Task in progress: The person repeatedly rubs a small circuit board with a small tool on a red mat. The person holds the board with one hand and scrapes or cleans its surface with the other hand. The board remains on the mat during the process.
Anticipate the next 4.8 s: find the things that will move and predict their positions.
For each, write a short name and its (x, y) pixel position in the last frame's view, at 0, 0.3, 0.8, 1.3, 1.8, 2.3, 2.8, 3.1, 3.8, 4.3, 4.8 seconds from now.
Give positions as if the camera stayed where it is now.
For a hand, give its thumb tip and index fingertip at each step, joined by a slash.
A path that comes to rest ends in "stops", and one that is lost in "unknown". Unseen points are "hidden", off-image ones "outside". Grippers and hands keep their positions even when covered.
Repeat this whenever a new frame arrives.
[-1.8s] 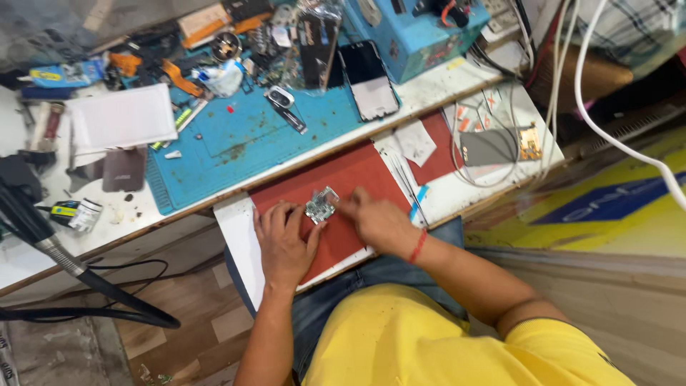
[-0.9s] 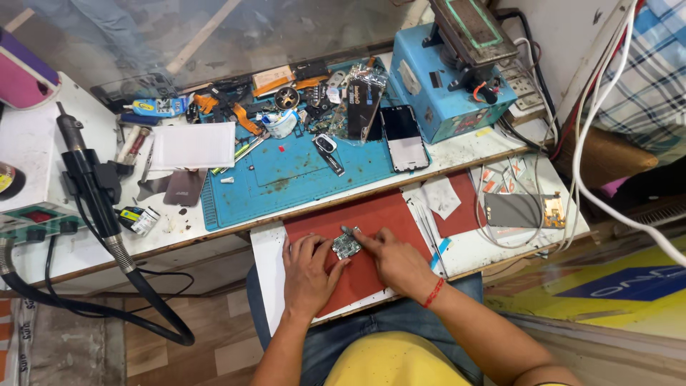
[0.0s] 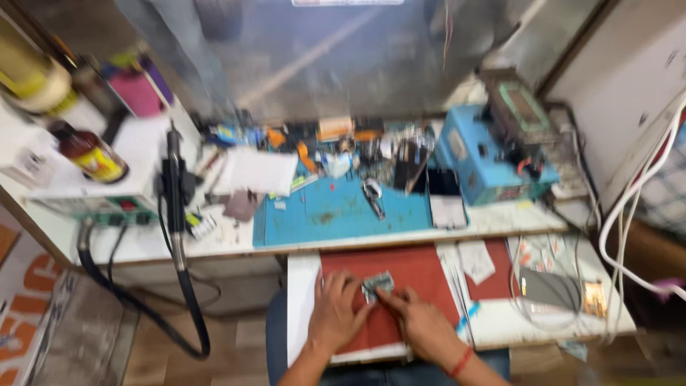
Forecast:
small cleaning brush: (373, 286) (379, 284) (381, 275) (383, 275) (384, 266) (380, 269) (382, 268) (371, 286) (373, 282) (376, 286) (378, 289)
right hand: (397, 299)/(377, 275) (400, 303)/(381, 280) (406, 304)/(384, 279) (408, 306)/(385, 282) (408, 302)/(386, 278) (406, 304)/(384, 280) (406, 303)/(385, 278) (410, 307)/(385, 280) (405, 307)/(381, 282) (399, 313)/(381, 283) (397, 314)/(380, 287)

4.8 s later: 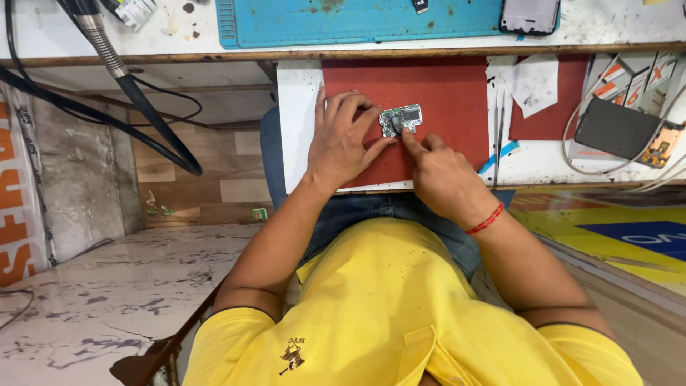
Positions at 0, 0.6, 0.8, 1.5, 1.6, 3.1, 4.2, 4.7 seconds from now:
small cleaning brush: (399, 125) (411, 100) (405, 100) (389, 126) (413, 108) (412, 105) (393, 129) (394, 127)
right hand: (417, 157)/(402, 123) (433, 146)/(413, 117) (433, 141)/(411, 110) (427, 156)/(405, 120) (432, 149)/(412, 113) (425, 149)/(409, 117) (427, 155)/(402, 121) (430, 156)/(407, 120)

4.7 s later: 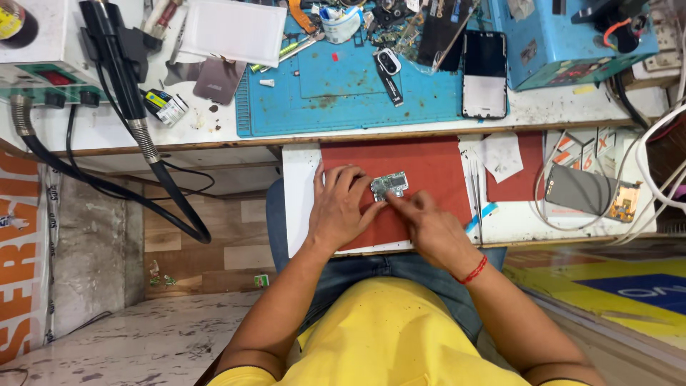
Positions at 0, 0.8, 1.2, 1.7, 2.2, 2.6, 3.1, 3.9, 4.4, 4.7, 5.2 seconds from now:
small cleaning brush: (384, 190) (382, 189) (396, 171) (390, 179) (389, 176) (380, 191) stops

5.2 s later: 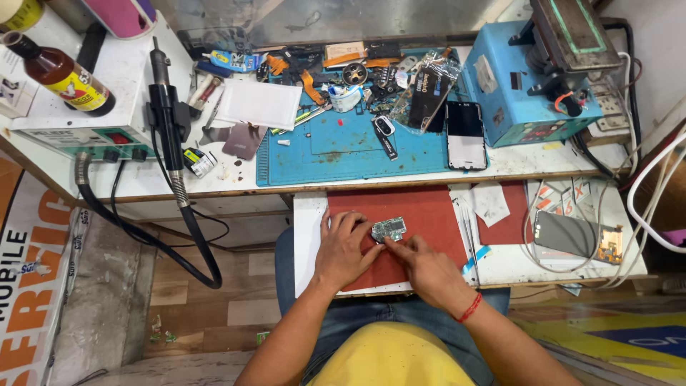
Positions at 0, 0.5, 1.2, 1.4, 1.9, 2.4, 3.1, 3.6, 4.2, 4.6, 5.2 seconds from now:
small cleaning brush: (381, 235) (384, 234) (382, 235) (391, 226) (393, 220) (394, 218) (394, 218) (395, 217) (386, 232) (389, 221) (381, 236)

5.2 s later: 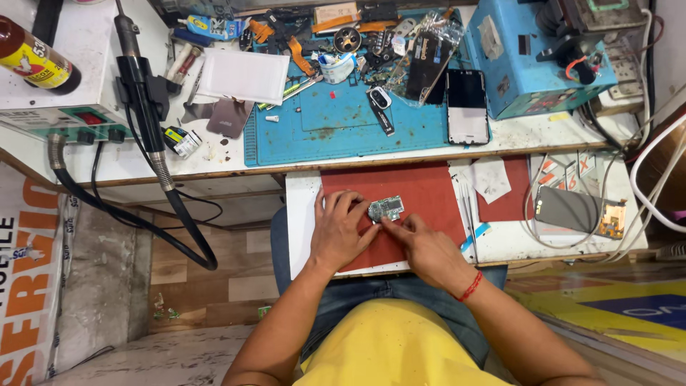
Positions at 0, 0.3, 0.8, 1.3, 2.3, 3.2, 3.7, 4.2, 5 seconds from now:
small cleaning brush: (377, 216) (385, 210) (384, 209) (382, 202) (374, 197) (384, 202) stops
right hand: (414, 240)/(389, 210) (411, 233)/(391, 206) (408, 234)/(388, 209) (407, 236)/(387, 207) (404, 235)/(386, 207) (417, 225)/(396, 200) (417, 230)/(393, 208) (413, 223)/(395, 203) (415, 229)/(395, 208)

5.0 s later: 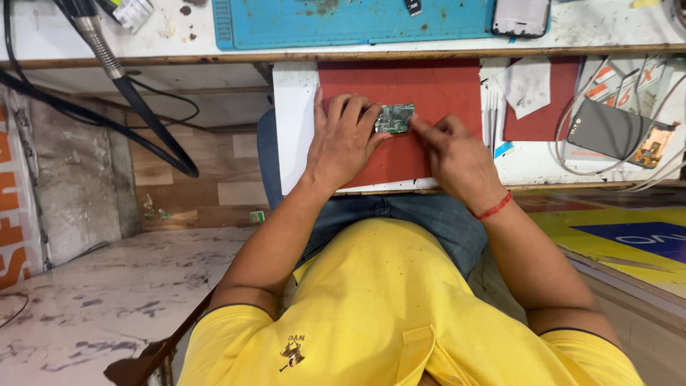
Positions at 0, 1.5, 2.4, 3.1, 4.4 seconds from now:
small cleaning brush: (402, 116) (402, 113) (388, 127) (387, 125) (404, 109)

